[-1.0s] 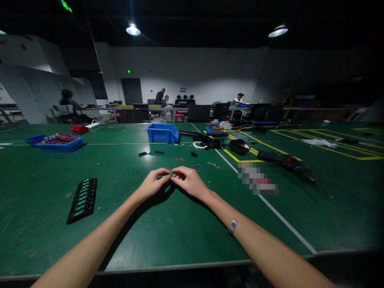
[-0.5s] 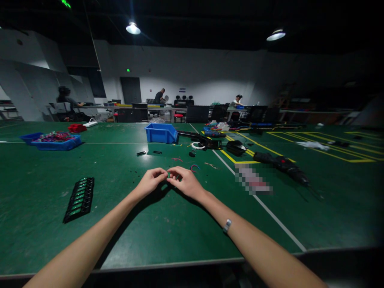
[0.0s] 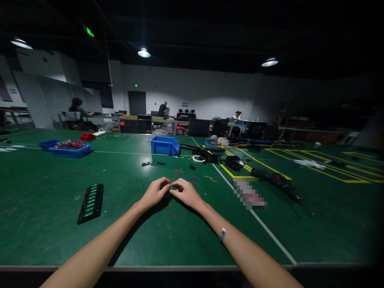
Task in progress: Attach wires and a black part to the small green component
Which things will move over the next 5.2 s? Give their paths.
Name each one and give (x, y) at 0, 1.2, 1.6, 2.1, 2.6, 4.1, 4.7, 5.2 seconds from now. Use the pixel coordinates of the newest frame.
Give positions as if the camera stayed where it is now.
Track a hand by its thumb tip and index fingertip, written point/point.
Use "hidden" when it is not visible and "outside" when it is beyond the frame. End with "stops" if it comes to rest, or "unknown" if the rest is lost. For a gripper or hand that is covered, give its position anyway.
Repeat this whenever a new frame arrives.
left hand: (170, 185)/(172, 186) (168, 196)/(170, 188) (174, 199)/(177, 188) (173, 193)/(174, 181) stops

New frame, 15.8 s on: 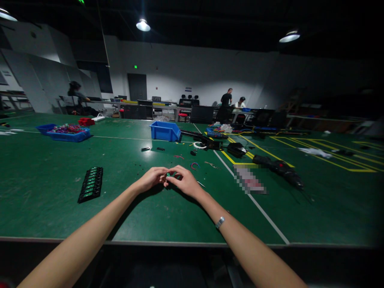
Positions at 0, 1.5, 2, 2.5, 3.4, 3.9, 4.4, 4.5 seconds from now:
small green circuit board in black housing: (169, 175) (168, 175) (169, 174) (168, 176) (167, 182) stops
left hand: (168, 173)/(172, 174) (168, 174)/(172, 173) (168, 173)/(171, 171) (168, 173)/(173, 172) (161, 162)/(165, 164) (163, 163)/(165, 160) stops
right hand: (169, 178)/(166, 174) (167, 180)/(167, 173) (168, 182)/(168, 170) (168, 183)/(167, 173) (167, 189)/(166, 179) stops

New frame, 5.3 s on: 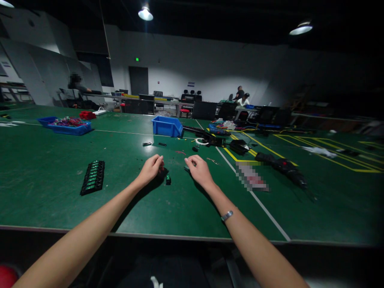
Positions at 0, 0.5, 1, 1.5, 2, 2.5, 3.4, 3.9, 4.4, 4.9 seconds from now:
left hand: (164, 157)/(164, 165) (163, 157)/(163, 163) (161, 155)/(160, 168) (157, 153)/(160, 167) (157, 154)/(160, 162) (153, 153)/(155, 156) (158, 154)/(160, 156) (158, 153)/(163, 160) (157, 152)/(162, 158) (157, 152)/(162, 157)
right hand: (187, 159)/(186, 164) (194, 156)/(192, 162) (200, 154)/(196, 160) (195, 155)/(192, 164) (197, 156)/(198, 148) (185, 168)/(187, 165) (186, 168)/(187, 166) (169, 178)/(168, 173) (168, 181)/(166, 177) (168, 181)/(167, 177)

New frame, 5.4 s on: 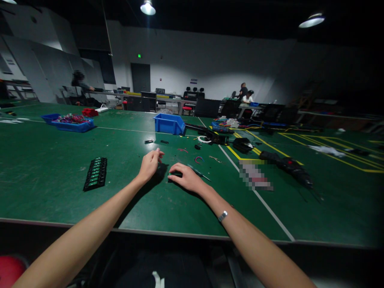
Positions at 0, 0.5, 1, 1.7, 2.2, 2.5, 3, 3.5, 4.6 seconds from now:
left hand: (159, 150)/(164, 155) (160, 150)/(165, 155) (160, 150)/(165, 156) (163, 153)/(167, 159) (163, 154)/(167, 160) (164, 154)/(167, 161) (166, 156)/(168, 163) (167, 158)/(168, 163) (167, 160)/(169, 162)

